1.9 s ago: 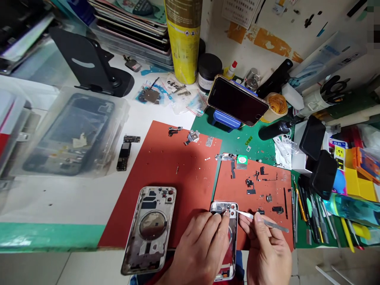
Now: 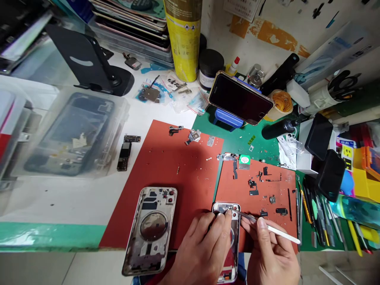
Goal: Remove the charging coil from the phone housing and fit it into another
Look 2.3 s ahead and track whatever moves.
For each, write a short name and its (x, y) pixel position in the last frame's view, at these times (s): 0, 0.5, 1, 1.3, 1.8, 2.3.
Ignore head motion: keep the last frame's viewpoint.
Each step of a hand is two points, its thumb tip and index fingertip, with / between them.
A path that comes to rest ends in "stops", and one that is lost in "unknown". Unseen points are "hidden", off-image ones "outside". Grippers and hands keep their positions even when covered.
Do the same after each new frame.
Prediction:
right hand: (261, 219)/(260, 221) (259, 219)/(260, 222) (258, 221)/(261, 224) (258, 221)/(261, 225) (257, 225)/(262, 226) (256, 226)/(261, 228)

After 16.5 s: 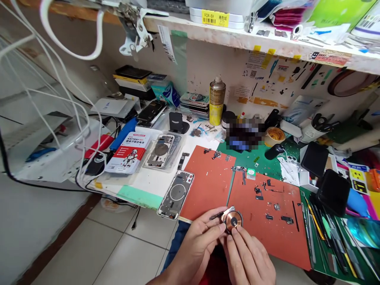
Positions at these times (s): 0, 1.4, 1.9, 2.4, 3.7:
copper charging coil with flex cable: (233, 221) (236, 236) (233, 245) (232, 244) (213, 232)
left hand: (228, 224)/(228, 210) (236, 230)/(225, 200) (234, 236)/(233, 204) (236, 234)/(235, 204) (219, 223)/(247, 219)
right hand: (231, 249)/(224, 242) (245, 230)/(247, 217) (245, 229)/(240, 218) (241, 231)/(239, 222) (233, 212)/(224, 205)

